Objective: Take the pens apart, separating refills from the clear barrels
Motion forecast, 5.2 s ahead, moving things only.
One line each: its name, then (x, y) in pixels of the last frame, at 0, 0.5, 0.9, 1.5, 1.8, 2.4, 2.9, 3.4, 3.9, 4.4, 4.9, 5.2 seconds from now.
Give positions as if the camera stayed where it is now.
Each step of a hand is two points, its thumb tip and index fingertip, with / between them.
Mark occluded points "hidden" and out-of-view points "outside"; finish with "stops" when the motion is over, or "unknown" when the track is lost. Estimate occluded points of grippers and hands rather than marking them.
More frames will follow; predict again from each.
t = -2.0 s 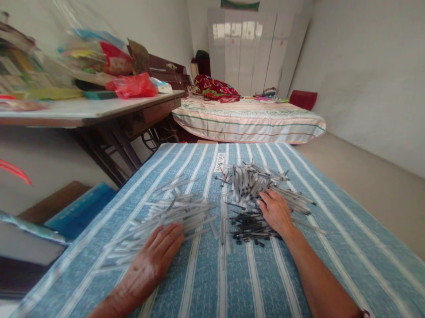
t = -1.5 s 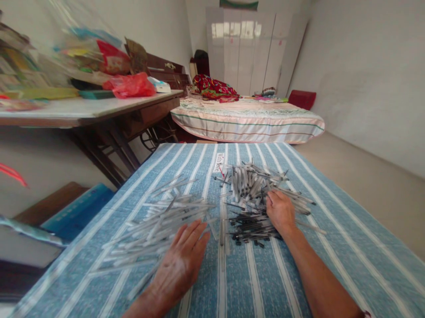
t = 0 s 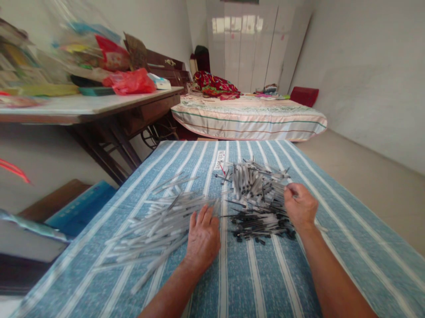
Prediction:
clear-barrel pen: (291, 191) (269, 200) (239, 220) (240, 218) (224, 219) (225, 218) (228, 220) (236, 223) stops
pile of black refills: (258, 224) (258, 224) (258, 224) (258, 224) (245, 224) (250, 228) (252, 234) (251, 236) (248, 237) stops
left hand: (214, 228)/(219, 224) (216, 222)/(216, 208) (224, 232)/(226, 225) (225, 233)/(225, 242) (220, 227)/(219, 239) (221, 229)/(220, 235) (222, 229)/(222, 236) (227, 235)/(226, 243) (227, 236)/(229, 242) (228, 235)/(228, 243) (226, 236)/(227, 242) (226, 235)/(227, 240)
right hand: (288, 188)/(286, 189) (267, 195)/(267, 196) (250, 213)/(250, 215) (254, 208)/(255, 219) (247, 226)/(248, 216) (244, 241)/(243, 231) (261, 215)/(268, 215) (256, 224)/(257, 228) (256, 226)/(250, 223) (252, 227)/(250, 225) (245, 237)/(243, 230) (243, 242)/(239, 236)

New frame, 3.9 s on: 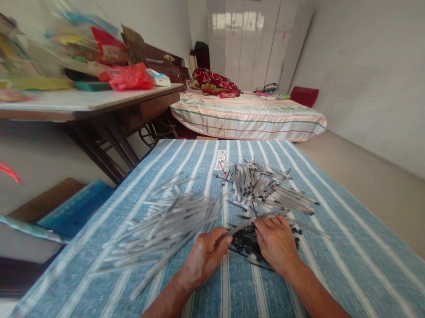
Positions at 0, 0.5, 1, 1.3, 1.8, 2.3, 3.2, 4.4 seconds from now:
clear-barrel pen: (238, 228) (239, 227) (240, 226) (238, 226) (245, 237) (256, 262) (243, 244) (241, 232)
pile of black refills: (251, 241) (251, 241) (251, 242) (251, 242) (254, 252) (247, 245) (257, 247) (257, 247)
left hand: (230, 240)/(231, 246) (231, 239)/(231, 247) (229, 239)/(230, 246) (229, 238)/(229, 244) (236, 246)/(234, 259) (244, 266)/(247, 271) (234, 249)/(236, 263) (233, 241)/(232, 252)
right hand: (258, 228)/(253, 225) (255, 230)/(252, 227) (248, 240)/(245, 232) (245, 245)/(242, 239) (254, 229)/(254, 220) (251, 233)/(249, 232) (260, 226)/(268, 245) (264, 218)/(266, 236)

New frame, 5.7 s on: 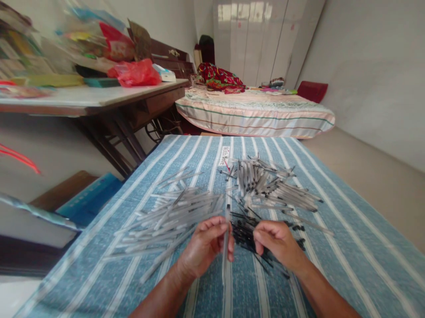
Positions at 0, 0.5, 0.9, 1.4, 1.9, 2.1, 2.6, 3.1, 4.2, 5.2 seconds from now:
clear-barrel pen: (226, 234) (236, 260) (230, 259) (230, 258) (229, 259) (228, 258) (227, 258) (226, 258) (214, 221) (181, 195)
thin black-tipped refill: hidden hidden hidden hidden hidden hidden hidden (254, 235) (272, 212) (270, 206)
left hand: (229, 224)/(230, 232) (246, 249)/(247, 254) (242, 248)/(244, 253) (243, 248)/(242, 253) (244, 247)/(243, 253) (242, 247)/(241, 253) (241, 247)/(241, 254) (241, 245)/(241, 252) (216, 234)/(213, 239) (187, 209)/(183, 205)
right hand: (254, 232)/(259, 248) (256, 226)/(264, 247) (255, 232)/(256, 242) (253, 231)/(253, 240) (253, 234)/(255, 241) (253, 232)/(260, 245) (253, 234)/(257, 245) (256, 236)/(254, 234) (282, 215)/(283, 218) (281, 209)/(281, 212)

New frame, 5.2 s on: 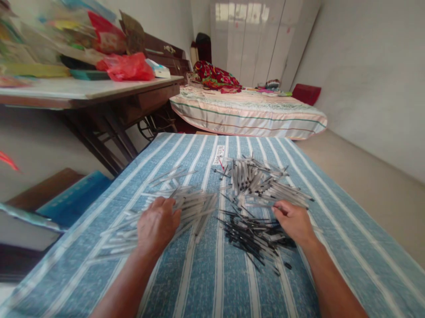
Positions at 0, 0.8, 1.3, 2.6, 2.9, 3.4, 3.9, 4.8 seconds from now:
clear-barrel pen: hidden hidden hidden hidden (267, 202) (240, 225) stops
left hand: (178, 209)/(174, 205) (200, 215)/(197, 210) (192, 216)/(198, 207) (206, 218)/(207, 209) (212, 220)/(215, 211) (222, 230)/(225, 224) (223, 230)/(227, 231) (223, 229)/(226, 236)
right hand: (273, 209)/(273, 211) (278, 210)/(274, 208) (277, 210)/(275, 207) (275, 211)/(273, 210) (274, 208)/(271, 206) (254, 228)/(254, 228) (260, 214)/(263, 228) (258, 219)/(257, 220)

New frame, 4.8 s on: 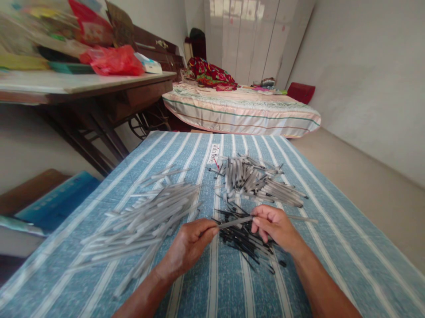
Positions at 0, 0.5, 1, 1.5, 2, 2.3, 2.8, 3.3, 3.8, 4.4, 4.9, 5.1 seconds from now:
clear-barrel pen: (234, 223) (234, 223) (232, 222) (233, 224) (220, 216) (183, 204) (157, 198) (159, 196) hidden hidden hidden hidden
clear-barrel pen: hidden hidden hidden hidden hidden hidden hidden hidden (287, 208) (244, 228) (236, 222) (236, 222)
thin black-tipped refill: hidden hidden (255, 217) (253, 216) (257, 207) (261, 203) (264, 200) hidden hidden hidden hidden hidden
left hand: (217, 230)/(220, 237) (218, 230)/(219, 239) (216, 229)/(215, 240) (217, 231)/(216, 240) (204, 222)/(205, 227) (181, 209)/(182, 208) (156, 202)/(151, 199) (161, 201)/(155, 200) (187, 208)/(185, 207) (227, 245)/(230, 232) (219, 236)/(222, 238) (217, 236)/(220, 239)
right hand: (253, 219)/(252, 220) (254, 216)/(255, 225) (259, 225)/(259, 222) (254, 219)/(253, 219) (269, 206)/(270, 212) (270, 207)/(270, 212) (275, 206)/(276, 216) unknown

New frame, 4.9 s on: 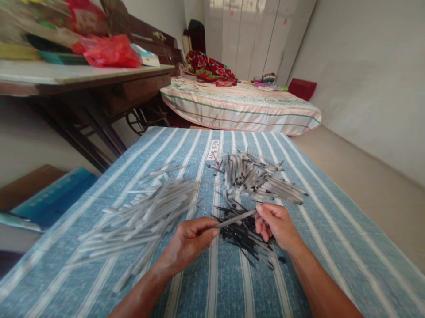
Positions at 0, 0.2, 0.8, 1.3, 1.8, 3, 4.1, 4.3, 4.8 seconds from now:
clear-barrel pen: (236, 219) (235, 219) (235, 221) (235, 221) (235, 221) (235, 223) (179, 205) (170, 202) (173, 206)
thin black-tipped refill: hidden hidden hidden hidden hidden (256, 215) (266, 204) (264, 203) (264, 196)
left hand: (218, 233)/(221, 235) (216, 233)/(219, 236) (216, 232)/(218, 236) (217, 233)/(219, 237) (217, 233)/(219, 239) (217, 231)/(212, 245) unknown
right hand: (257, 207)/(256, 220) (256, 211)/(256, 222) (255, 214)/(254, 218) (256, 212)/(257, 220) (255, 216)/(254, 216) (258, 218)/(257, 217) (276, 208)/(278, 212) (275, 207)/(276, 212) (275, 201)/(276, 198)

